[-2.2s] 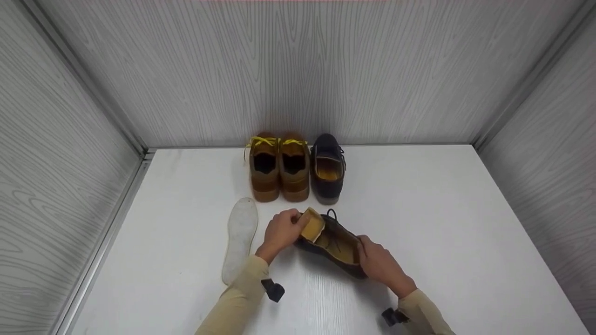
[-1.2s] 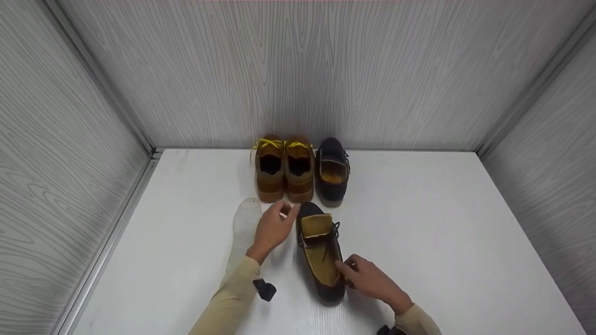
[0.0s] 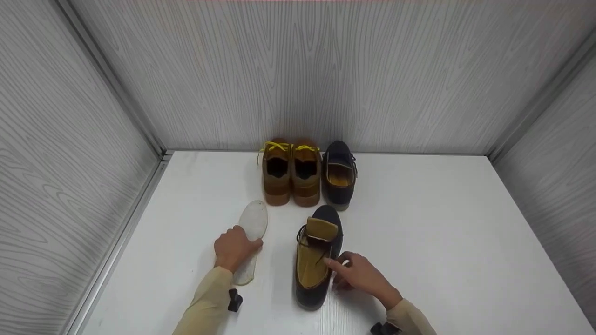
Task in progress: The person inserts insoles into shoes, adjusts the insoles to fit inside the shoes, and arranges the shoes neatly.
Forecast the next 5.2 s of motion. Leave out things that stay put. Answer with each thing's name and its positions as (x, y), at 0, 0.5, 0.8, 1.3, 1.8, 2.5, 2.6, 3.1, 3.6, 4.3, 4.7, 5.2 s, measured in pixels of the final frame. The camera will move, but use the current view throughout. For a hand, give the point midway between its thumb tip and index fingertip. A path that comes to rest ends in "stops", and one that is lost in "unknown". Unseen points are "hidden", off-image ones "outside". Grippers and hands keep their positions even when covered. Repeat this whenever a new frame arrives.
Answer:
orange and white insole: (249, 242) (249, 244) (247, 243) (249, 245) (253, 249) (253, 250) (254, 250) (256, 248) (256, 251) (276, 276) (287, 284) (305, 267)
left hand: (247, 235) (248, 236) (248, 239) (247, 239) (242, 234) (250, 245) (250, 245) (256, 245) (255, 252) (275, 276) (288, 287) (302, 265)

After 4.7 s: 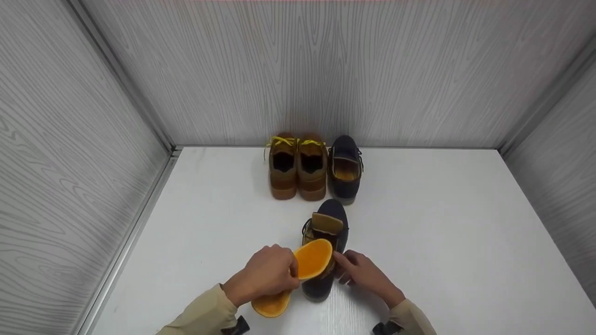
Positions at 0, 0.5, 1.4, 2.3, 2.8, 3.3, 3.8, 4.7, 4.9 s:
orange and white insole: (292, 275) (310, 259) (324, 264) (322, 262) (327, 261) (327, 252) (327, 242) stops
left hand: (293, 279) (307, 258) (324, 242) (325, 244) (327, 241) (323, 253) (318, 265) stops

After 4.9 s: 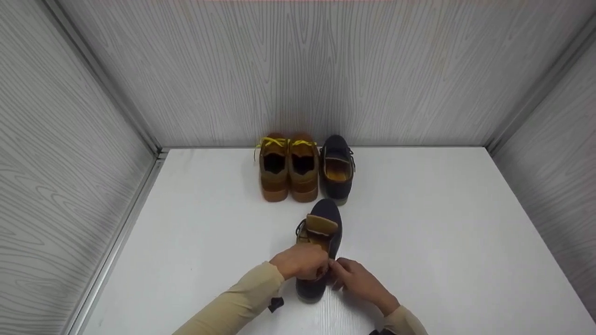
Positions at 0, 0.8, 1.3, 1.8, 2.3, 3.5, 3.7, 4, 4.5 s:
orange and white insole: (319, 246) (319, 253) (324, 268) stops
left hand: (311, 268) (312, 260) (299, 244) (308, 221) (311, 222) (317, 230) (318, 232) (316, 231) (314, 235)
right hand: (326, 264) (327, 260) (334, 253) (333, 224) (326, 224) (328, 228) (326, 227) (329, 229) (336, 231)

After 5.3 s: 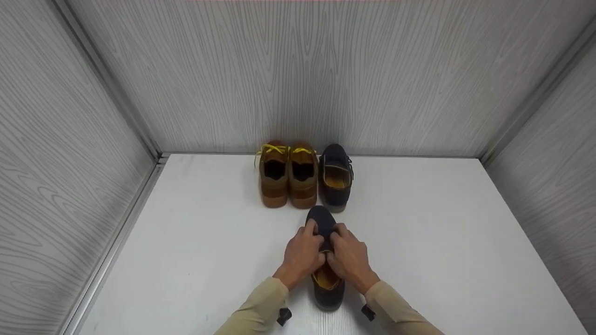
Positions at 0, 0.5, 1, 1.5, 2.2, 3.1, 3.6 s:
navy blue loafer: (325, 257) (324, 258) (325, 253) (326, 253) (366, 250) (382, 187) (372, 175)
orange and white insole: (326, 275) (326, 275) (330, 272) (331, 271) (377, 268) (388, 193) (376, 179)
left hand: (316, 244) (314, 242) (309, 251) (313, 252) (343, 249) (321, 234) unknown
right hand: (327, 240) (324, 241) (325, 266) (322, 283) (365, 283) (381, 209) (372, 192)

